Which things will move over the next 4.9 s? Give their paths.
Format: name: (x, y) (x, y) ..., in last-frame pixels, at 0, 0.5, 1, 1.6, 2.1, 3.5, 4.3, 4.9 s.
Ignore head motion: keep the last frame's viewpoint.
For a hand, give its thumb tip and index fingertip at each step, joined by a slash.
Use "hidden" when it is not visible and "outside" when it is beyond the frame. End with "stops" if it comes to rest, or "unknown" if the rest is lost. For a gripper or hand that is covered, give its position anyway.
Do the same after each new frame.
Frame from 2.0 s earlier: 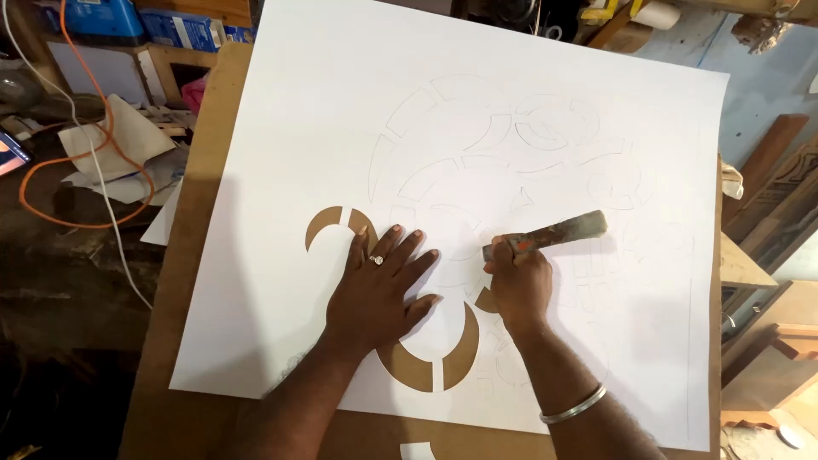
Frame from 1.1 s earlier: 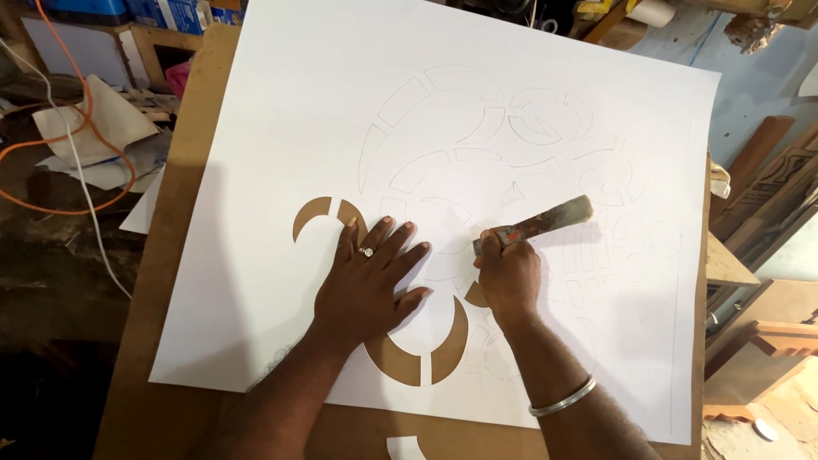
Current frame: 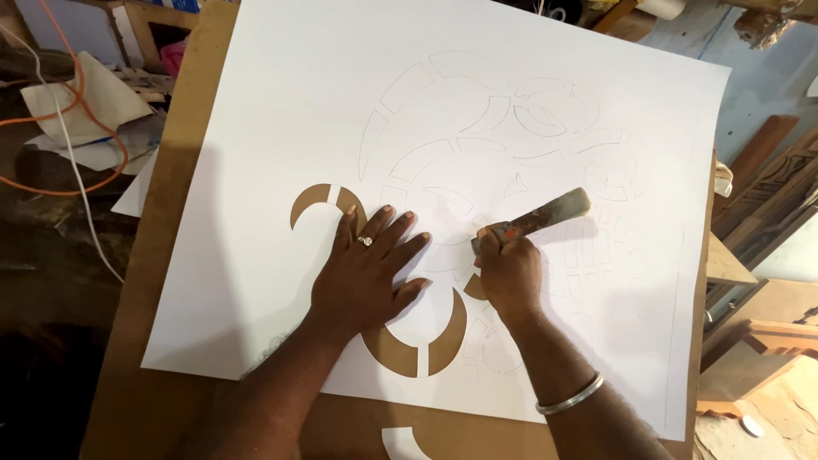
flat metal cutting blade: (534, 220) (530, 223) (525, 224) (518, 226) (534, 236) (502, 240) (493, 247) (529, 242)
right hand: (488, 236)/(481, 248) (483, 239)/(478, 253) (481, 245)/(476, 253) (477, 254)/(481, 269) (483, 252)/(479, 258) (456, 264)/(459, 276) (458, 276)/(459, 280) (480, 253)/(476, 253)

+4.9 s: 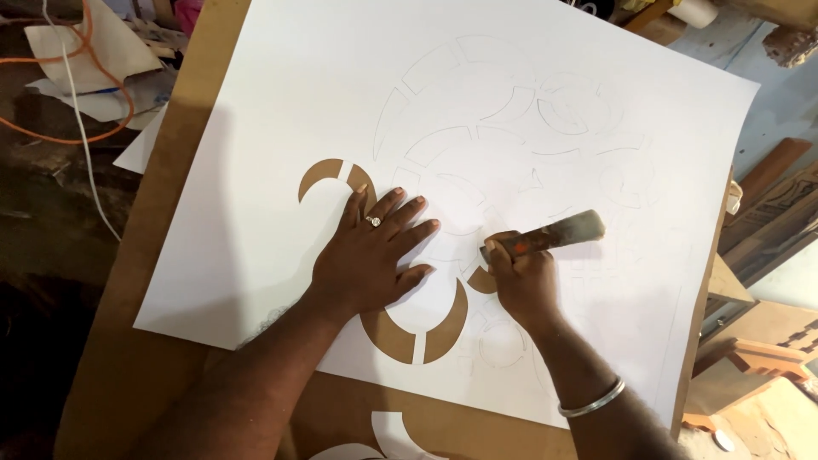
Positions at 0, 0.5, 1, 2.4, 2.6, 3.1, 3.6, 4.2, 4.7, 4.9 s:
large white stencil sheet: (460, 193) (460, 193) (460, 193) (482, 217) (491, 234) (480, 245) (473, 245) stops
flat metal cutting blade: (544, 239) (551, 260) (543, 284) (542, 338) (519, 376) (525, 333) (516, 159) (612, 185) (659, 198) (658, 197)
small pointed white paper cutout: hidden (450, 254) (348, 401) outside stops
left hand: (429, 270)/(431, 222) (428, 270)/(430, 217) (426, 269)/(426, 228) (424, 275)/(418, 221) (422, 286)/(429, 232) (407, 265)/(418, 214) (403, 264)/(417, 212) stops
right hand: (494, 245)/(489, 245) (488, 263)/(477, 258) (485, 283)/(470, 269) (492, 301)/(486, 286) (466, 339)/(459, 321) (464, 334)/(464, 318) (470, 186)/(468, 191) (603, 162)/(582, 176) (652, 175)/(632, 184) (650, 174)/(631, 182)

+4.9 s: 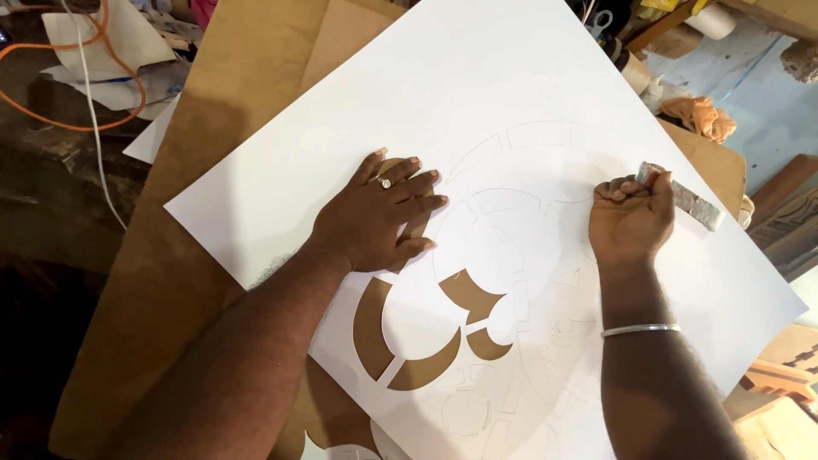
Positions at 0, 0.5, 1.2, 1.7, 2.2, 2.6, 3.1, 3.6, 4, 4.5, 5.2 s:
flat metal cutting blade: (680, 195) (681, 194) (680, 192) (679, 192) (679, 192) (675, 191) (675, 191) (674, 190) (552, 170) (539, 164) (527, 155)
right hand: (672, 173)/(654, 181) (670, 172)/(652, 181) (662, 170)/(644, 183) (659, 168)/(641, 181) (655, 169)/(639, 182) (652, 170)/(636, 179) (653, 170)/(635, 185) (641, 169)/(627, 178) (502, 189)/(495, 189) (492, 188)/(488, 192) (485, 183)/(485, 196)

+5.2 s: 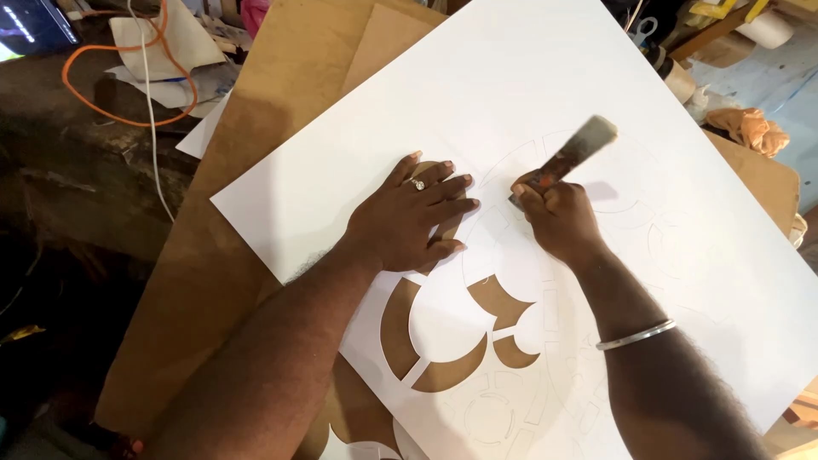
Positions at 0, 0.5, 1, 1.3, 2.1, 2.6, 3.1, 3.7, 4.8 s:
flat metal cutting blade: (565, 160) (551, 147) (553, 148) (549, 152) (552, 158) (576, 152) (577, 151) (562, 141) (552, 152)
right hand: (520, 187)/(519, 200) (516, 183)/(521, 201) (520, 190)/(530, 208) (521, 197)/(529, 211) (526, 207)/(531, 214) (525, 185)/(526, 201) (524, 182)/(525, 193) (523, 180)/(529, 198) (527, 198)/(540, 214)

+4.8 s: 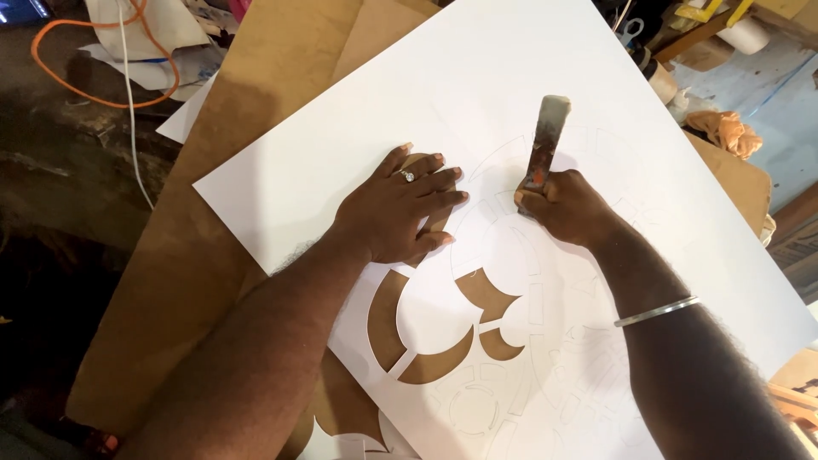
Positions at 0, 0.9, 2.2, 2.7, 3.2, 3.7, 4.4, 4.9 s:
flat metal cutting blade: (544, 151) (763, 415) (559, 154) (536, 143) (521, 138) (515, 136) (513, 144) (512, 150)
right hand: (519, 196)/(531, 212) (726, 388)/(710, 381) (501, 184)/(496, 189) (484, 178)/(482, 190) (479, 178)/(487, 196) (476, 182)/(488, 201) (481, 191)/(498, 212) (484, 195)/(497, 211)

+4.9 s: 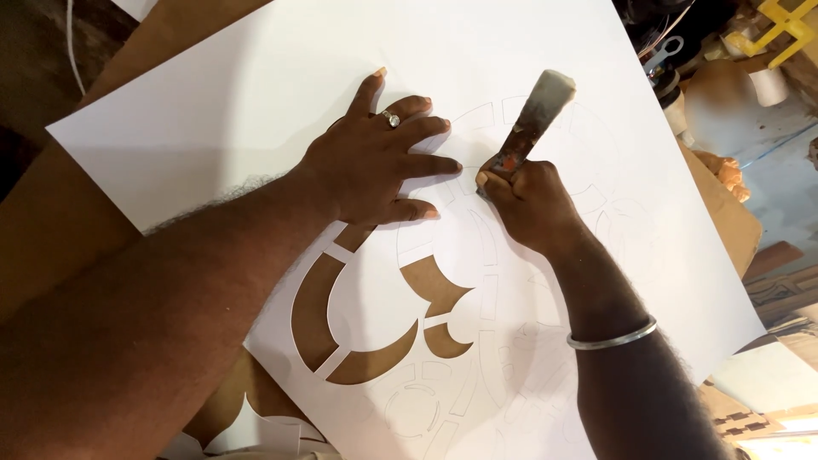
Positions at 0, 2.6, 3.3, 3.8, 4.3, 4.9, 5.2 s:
large white stencil sheet: (479, 215) (518, 181) (511, 192) stops
flat metal cutting blade: (527, 132) hidden (543, 177) (541, 179) (540, 178) (542, 176) (546, 164)
left hand: (433, 218)/(452, 171) (438, 203)/(449, 150) (429, 182)/(439, 143) (430, 186)/(435, 145) stops
right hand: (485, 175)/(494, 196) (771, 230)/(751, 222) (483, 176)/(472, 186) (481, 178)/(471, 193) (482, 177)/(470, 190) stops

